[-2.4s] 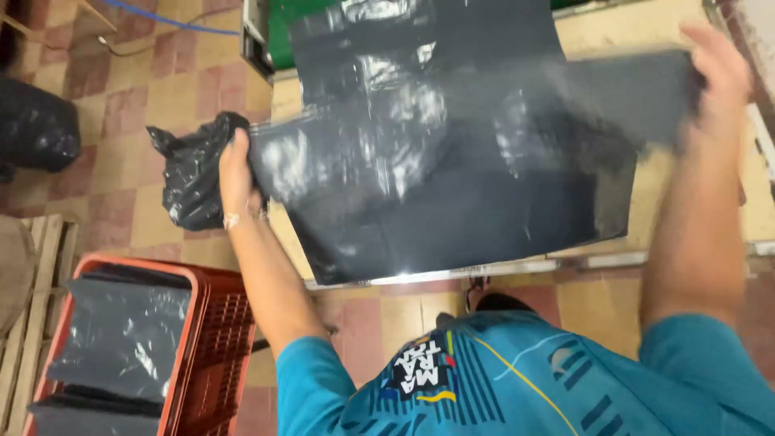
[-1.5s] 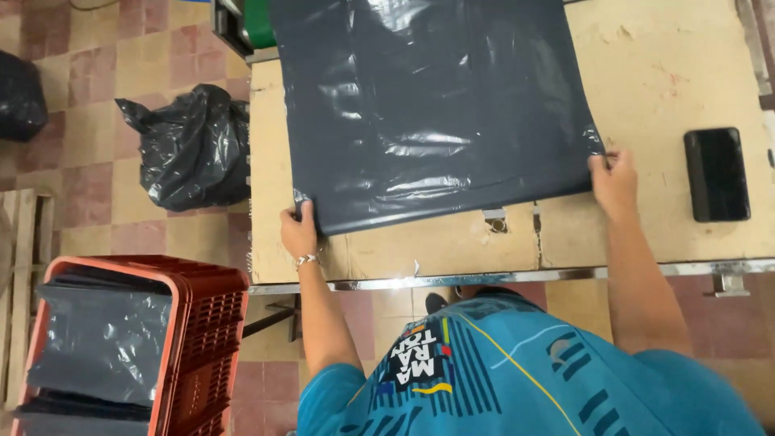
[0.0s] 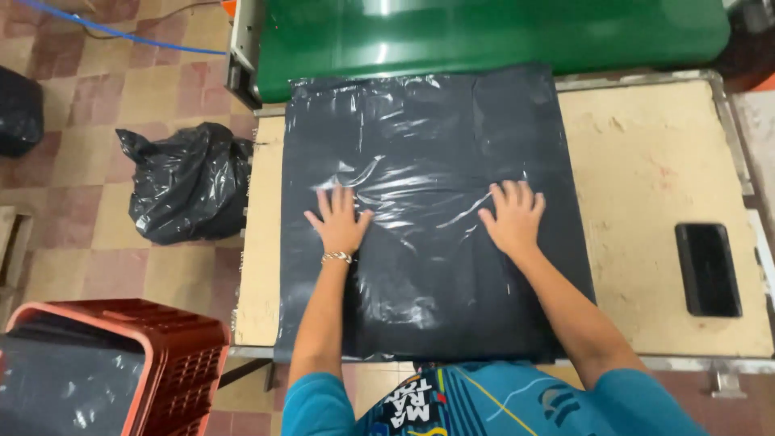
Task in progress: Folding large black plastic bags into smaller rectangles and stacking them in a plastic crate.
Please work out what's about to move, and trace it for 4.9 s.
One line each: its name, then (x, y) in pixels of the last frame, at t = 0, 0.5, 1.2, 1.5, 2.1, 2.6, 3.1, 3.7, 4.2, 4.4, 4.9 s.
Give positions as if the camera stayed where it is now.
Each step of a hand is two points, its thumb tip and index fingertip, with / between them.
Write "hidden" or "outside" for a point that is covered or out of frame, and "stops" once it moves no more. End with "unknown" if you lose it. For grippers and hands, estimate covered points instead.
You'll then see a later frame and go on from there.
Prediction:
large black plastic bag: (430, 216) (429, 210) (432, 211) (435, 231) (439, 236) (448, 243) (448, 226) (442, 257) (443, 253) stops
left hand: (368, 214)/(350, 189) (394, 174)/(377, 151) (388, 172)/(379, 148) (338, 184)/(330, 172) (351, 163)/(340, 142) (302, 170)/(307, 166) (251, 209)/(261, 206) (288, 318)/(296, 310) (422, 294)/(410, 260) (358, 282)/(332, 255) (434, 252)/(421, 213)
right hand: (482, 211)/(492, 185) (514, 120)/(554, 101) (560, 135)/(577, 123) (582, 158)/(565, 164) (492, 157)/(483, 141) (538, 150)/(534, 138) (599, 181)/(608, 183) (581, 301)/(572, 304) (409, 305)/(421, 262) (486, 286)/(510, 251) (418, 238)/(429, 205)

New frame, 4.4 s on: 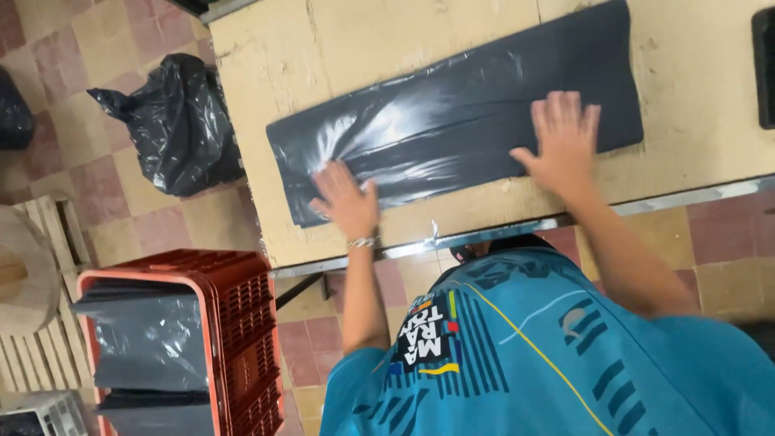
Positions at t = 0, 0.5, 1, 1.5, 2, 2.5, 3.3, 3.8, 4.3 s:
large black plastic bag: (458, 121) (460, 122) (460, 119) (464, 157) (529, 138) (535, 131) (497, 175) (226, 365) outside
left hand: (373, 182)/(338, 160) (447, 128)/(424, 86) (334, 181)/(295, 155) (381, 250)/(371, 236) (420, 111)/(435, 132) (431, 123)/(427, 130) (446, 199)/(444, 181) outside unknown
right hand: (512, 152)/(536, 103) (426, 116)/(431, 72) (570, 72)/(618, 35) (396, 233)/(392, 202) (540, 193)/(508, 190) (537, 198)/(530, 212) (544, 148)/(542, 121) (317, 303)/(314, 294) outside

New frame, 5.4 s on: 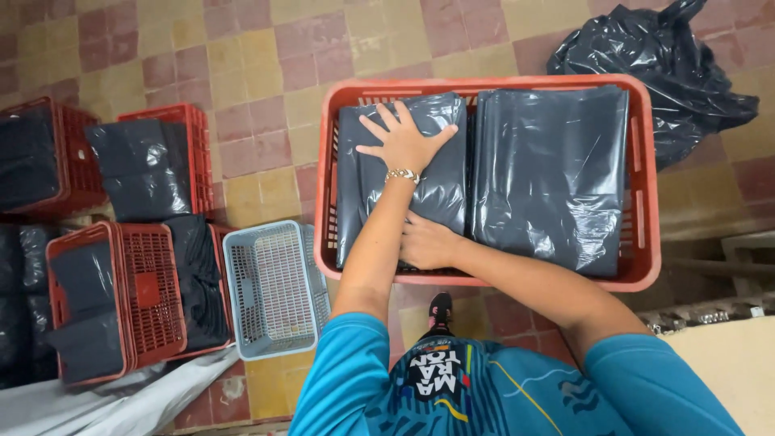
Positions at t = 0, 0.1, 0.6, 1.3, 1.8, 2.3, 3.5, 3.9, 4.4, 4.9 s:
large black plastic bag: (402, 179) (403, 178) (405, 195) (480, 240) stops
left hand: (454, 127)/(397, 103) (455, 127)/(398, 103) (486, 159)/(452, 115) outside outside outside outside outside outside outside
right hand: (393, 255)/(395, 254) (394, 254)/(397, 254) (469, 270)/(462, 252) outside outside outside outside outside outside outside

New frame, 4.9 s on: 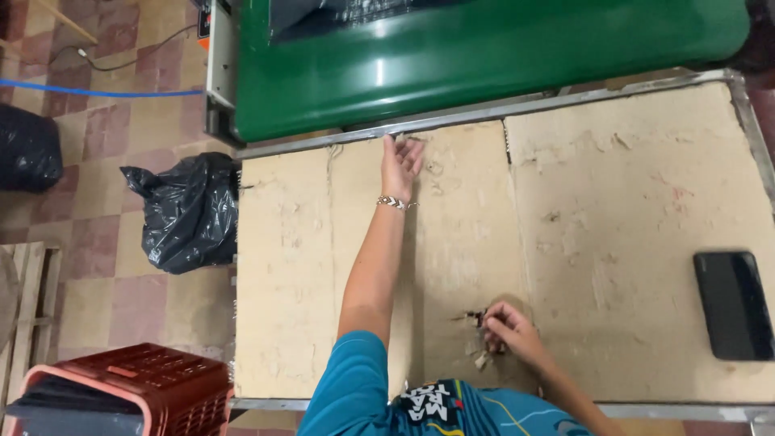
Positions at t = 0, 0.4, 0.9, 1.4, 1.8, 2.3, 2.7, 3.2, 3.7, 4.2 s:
large black plastic bag: (363, 15) (414, 63) (406, 218) (370, 411) (394, 299) (422, 202) (410, 192) (408, 244) (418, 280) (417, 296)
left hand: (384, 139)/(405, 139) (344, 142)/(366, 134) (330, 306)/(338, 290) outside/(299, 428) (220, 248)/(209, 243) (294, 299)/(274, 308) (277, 302)/(276, 315) (274, 333)/(276, 332) (278, 348)/(270, 349) (276, 349)/(275, 349)
right hand: (489, 320)/(489, 322) (507, 309)/(504, 309) (563, 286)/(584, 274) outside (680, 354)/(671, 346) (585, 233)/(584, 222) (573, 253)/(579, 245) (599, 289)/(591, 272) (596, 302)/(597, 289) (593, 346)/(606, 318)

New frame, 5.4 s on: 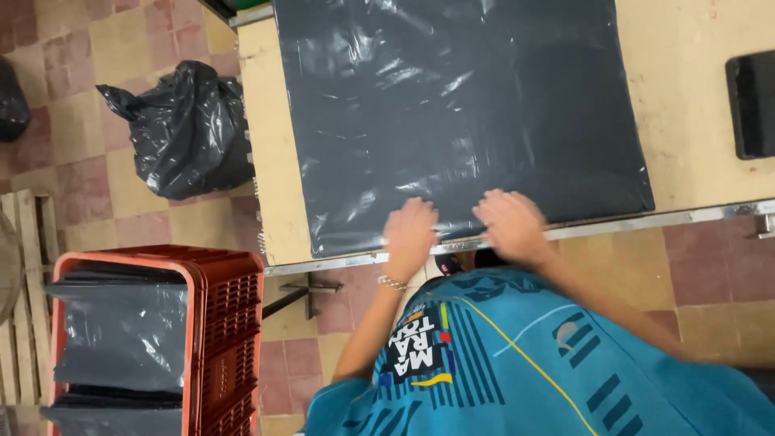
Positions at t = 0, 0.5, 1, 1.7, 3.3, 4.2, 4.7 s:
large black plastic bag: (460, 115) (454, 90) (454, 76) (453, 62) (479, 99) (480, 129) (483, 118)
left hand: (424, 222)/(417, 207) (421, 157)/(403, 122) (404, 57)/(383, 26) (348, 16)/(361, 17) (272, 83)/(274, 83) (406, 179)/(399, 154) (349, 172)/(315, 155)
right hand: (486, 219)/(485, 201) (464, 155)/(474, 118) (460, 54)/(466, 12) outside (639, 33)/(646, 33) (492, 159)/(499, 139) (537, 111)/(574, 72)

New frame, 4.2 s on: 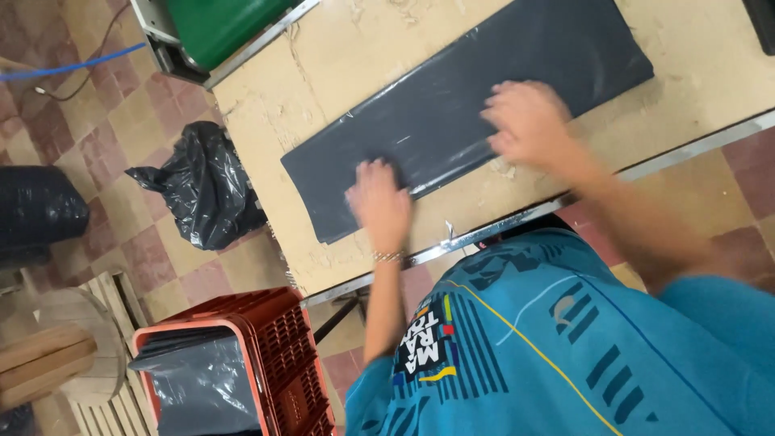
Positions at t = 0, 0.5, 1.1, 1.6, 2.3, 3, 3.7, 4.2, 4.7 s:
large black plastic bag: (466, 115) (467, 101) (460, 108) (455, 114) (507, 159) (524, 106) (516, 111) (518, 117) (355, 270)
left hand: (407, 186)/(393, 164) (353, 193)/(316, 187) (374, 133)/(333, 111) (386, 216)/(372, 194) (423, 120)/(458, 153) (432, 148)/(431, 158) (432, 141)/(422, 150) (477, 83)/(461, 76) (317, 329)/(303, 310)
right hand: (487, 142)/(490, 119) (523, 75)/(551, 22) (484, 56)/(495, 6) (476, 163)/(468, 124) (509, 207)/(496, 198) (545, 157)/(547, 152) (556, 151)/(551, 154) (566, 93)/(588, 55) (404, 200)/(377, 176)

